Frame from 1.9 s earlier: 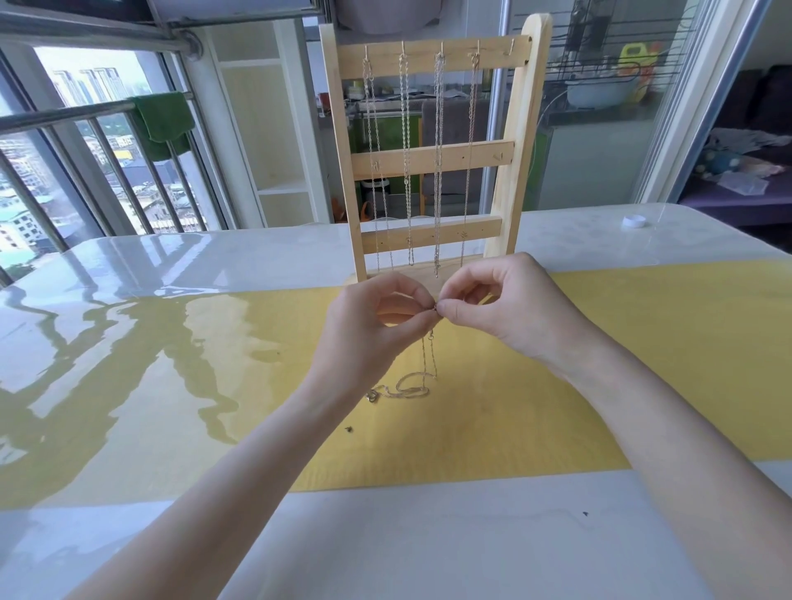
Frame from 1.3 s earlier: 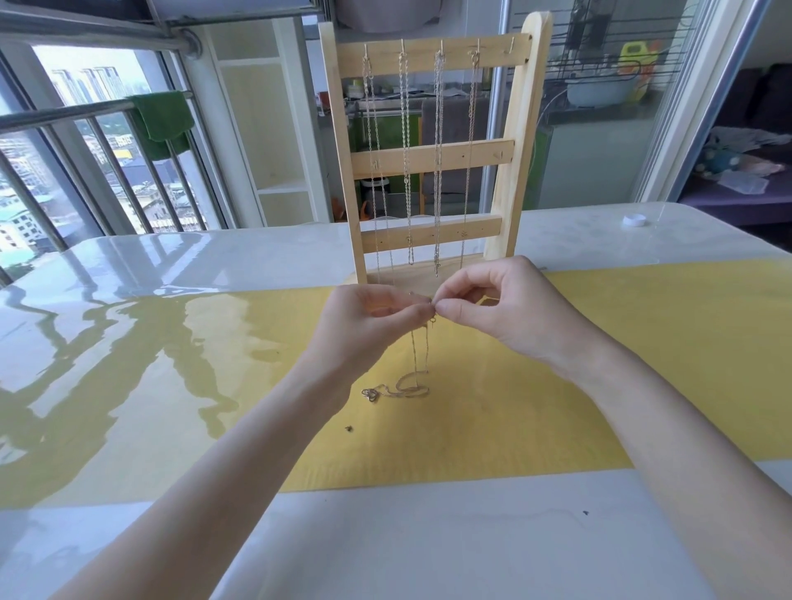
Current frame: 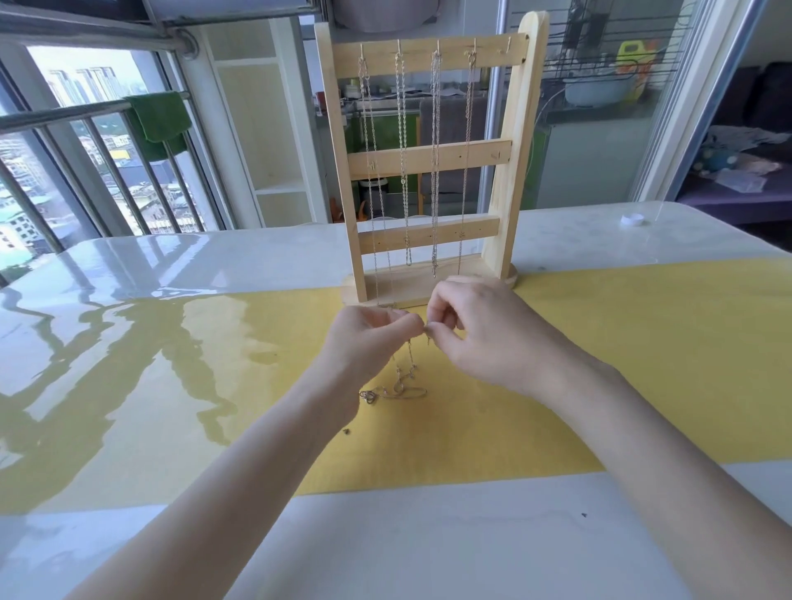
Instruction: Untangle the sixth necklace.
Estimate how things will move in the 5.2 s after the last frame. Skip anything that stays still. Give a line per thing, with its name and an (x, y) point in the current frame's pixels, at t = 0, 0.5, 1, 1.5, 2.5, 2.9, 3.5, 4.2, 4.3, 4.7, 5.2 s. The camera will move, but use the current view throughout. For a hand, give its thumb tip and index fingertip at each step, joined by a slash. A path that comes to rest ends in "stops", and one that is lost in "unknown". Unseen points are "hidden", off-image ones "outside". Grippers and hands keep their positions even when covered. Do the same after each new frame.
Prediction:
thin metal chain necklace with pendant: (405, 379) (405, 376) (392, 372) (392, 372) (414, 371) (432, 378) (436, 374) (426, 367) (426, 367) (431, 370) (425, 367)
left hand: (426, 320)/(422, 341) (427, 311)/(424, 330) (414, 288)/(415, 308) (416, 287)/(422, 303) (450, 330)/(448, 340) (452, 357)/(448, 361) (452, 354)/(442, 333) (452, 315)/(431, 299) (440, 307)/(420, 290) (448, 298)/(459, 288) (456, 286)/(463, 287)
right hand: (424, 316)/(430, 328) (420, 321)/(425, 334) (423, 294)/(427, 284) (419, 294)/(428, 261) (443, 324)/(451, 297) (447, 346)/(454, 318) (441, 338)/(449, 310) (447, 316)/(460, 279) (449, 314)/(464, 279) (451, 296)/(462, 263) (451, 290)/(463, 259)

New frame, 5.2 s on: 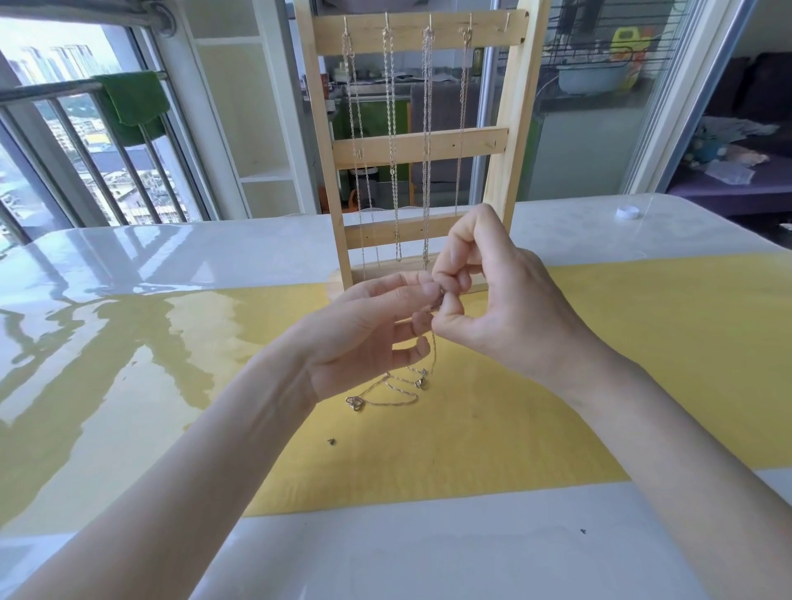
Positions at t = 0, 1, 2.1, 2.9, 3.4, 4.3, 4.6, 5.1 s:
left hand: (448, 288)/(456, 289) (430, 318)/(423, 313) (445, 333)/(459, 290) (433, 342)/(431, 290) (429, 336)/(420, 290) (422, 321)/(414, 290) (419, 348)/(441, 329) (412, 325)/(412, 307)
right hand: (443, 293)/(457, 261) (422, 304)/(457, 276) (433, 326)/(441, 304) (421, 316)/(453, 290) (426, 314)/(453, 284) (423, 311)/(425, 273) (414, 338)/(416, 296) (434, 319)/(422, 285)

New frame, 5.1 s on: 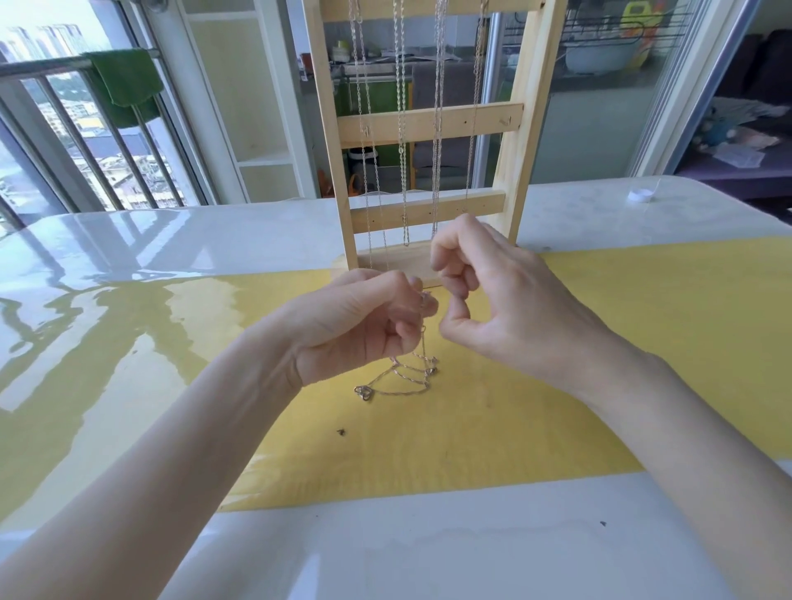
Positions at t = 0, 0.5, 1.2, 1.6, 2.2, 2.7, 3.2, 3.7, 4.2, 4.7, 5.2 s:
left hand: (426, 312)/(425, 294) (430, 310)/(421, 289) (431, 320)/(429, 322) (440, 319)/(439, 321) (441, 287)/(442, 302) (436, 294)/(432, 303) (442, 310)/(431, 323) (456, 301)/(450, 304) (438, 304)/(444, 324) (452, 299)/(451, 294) (450, 304)/(442, 307)
right hand: (449, 305)/(437, 270) (425, 310)/(430, 304) (438, 325)/(441, 325) (441, 304)/(448, 319) (438, 284)/(432, 282) (436, 286)/(429, 280) (439, 306)/(439, 280) (435, 299)/(470, 260) (445, 315)/(457, 281) (444, 294)/(478, 257) (446, 316)/(454, 270)

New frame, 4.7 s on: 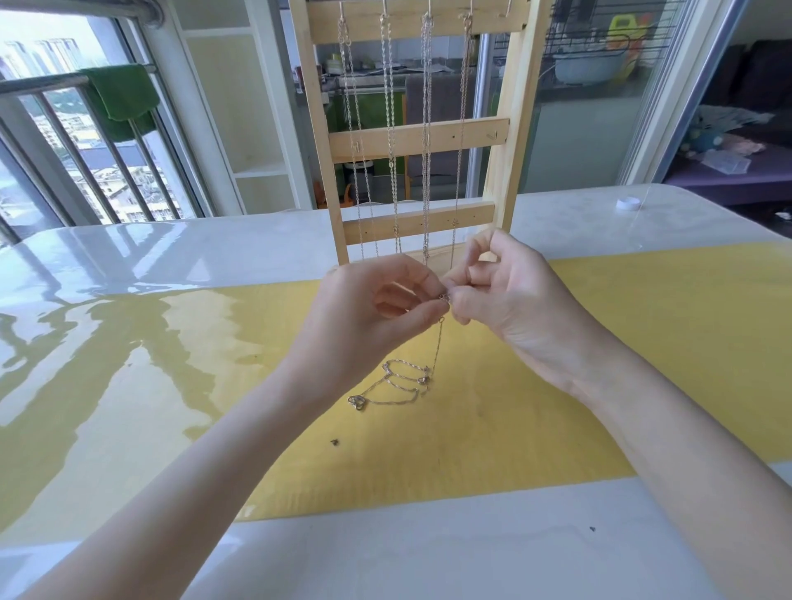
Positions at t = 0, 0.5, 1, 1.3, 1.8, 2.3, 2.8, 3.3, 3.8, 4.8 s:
left hand: (442, 309)/(440, 304) (439, 314)/(431, 317) (435, 323)/(443, 315) (415, 301)/(421, 309) (446, 326)/(454, 321) (441, 320)/(434, 308) (442, 324)/(452, 313) (454, 309)/(452, 323) (456, 298)/(440, 301) (438, 311)/(436, 323)
right hand: (434, 305)/(466, 268) (435, 326)/(443, 281) (440, 328)/(448, 287) (445, 322)/(454, 282) (449, 322)/(455, 286) (449, 321)/(434, 274) (447, 314)/(461, 278) (443, 296)/(463, 269) (442, 291)/(465, 261) (432, 317)/(446, 319)

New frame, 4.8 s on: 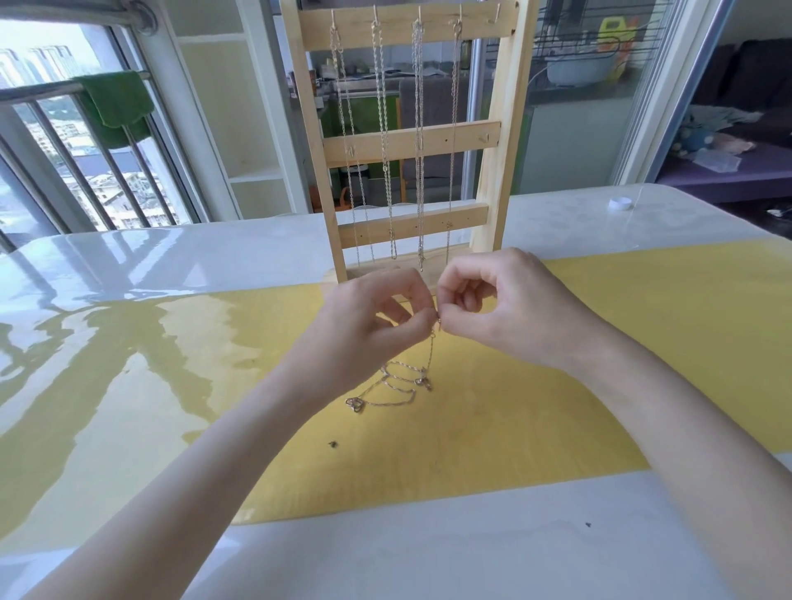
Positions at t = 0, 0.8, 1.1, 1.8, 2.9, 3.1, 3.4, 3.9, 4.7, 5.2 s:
left hand: (433, 312)/(431, 323) (433, 308)/(432, 322) (427, 310)/(425, 325) (424, 299)/(427, 318) (431, 302)/(438, 313) (429, 308)/(428, 321) (437, 308)/(436, 322) (437, 309)/(434, 330) (427, 308)/(425, 325) (429, 295)/(436, 296)
right hand: (427, 318)/(441, 319) (429, 318)/(437, 326) (425, 306)/(437, 311) (429, 296)/(442, 301) (433, 295)/(437, 308) (430, 303)/(435, 312) (427, 310)/(438, 320) (439, 322)/(446, 330) (432, 320)/(437, 329) (431, 298)/(438, 303)

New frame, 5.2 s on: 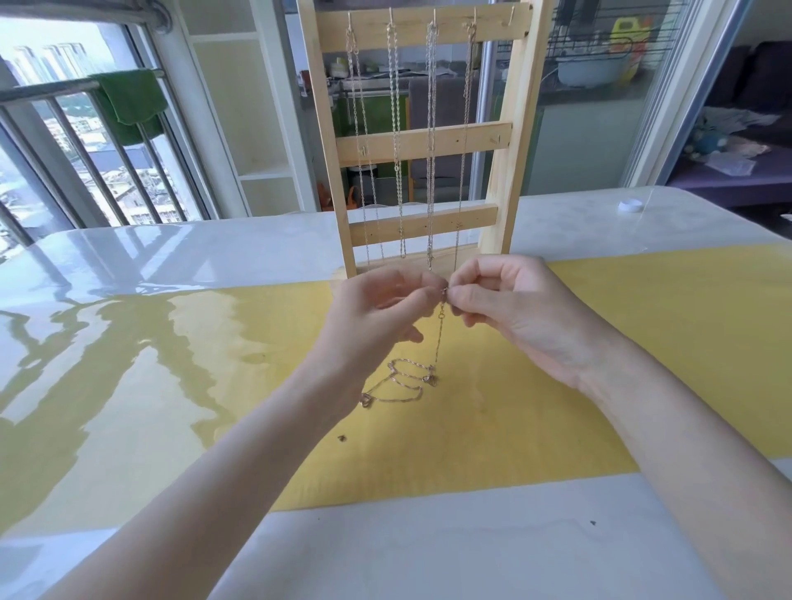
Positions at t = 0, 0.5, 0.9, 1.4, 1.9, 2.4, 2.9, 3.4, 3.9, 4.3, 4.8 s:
left hand: (438, 294)/(446, 295) (440, 328)/(442, 337) (441, 300)/(442, 320) (441, 299)/(445, 314) (433, 291)/(436, 295) (425, 274)/(425, 290) (429, 286)/(435, 299) (430, 296)/(419, 290) (425, 298)/(406, 285) (431, 316)/(438, 307) (420, 328)/(411, 333)
right hand: (441, 297)/(447, 301) (436, 330)/(444, 331) (441, 313)/(442, 312) (438, 316)/(448, 315) (450, 297)/(453, 300) (438, 299)/(428, 305) (436, 291)/(437, 294) (436, 290)/(443, 299) (428, 305)/(430, 305) (438, 324)/(443, 327) (434, 326)/(446, 323)

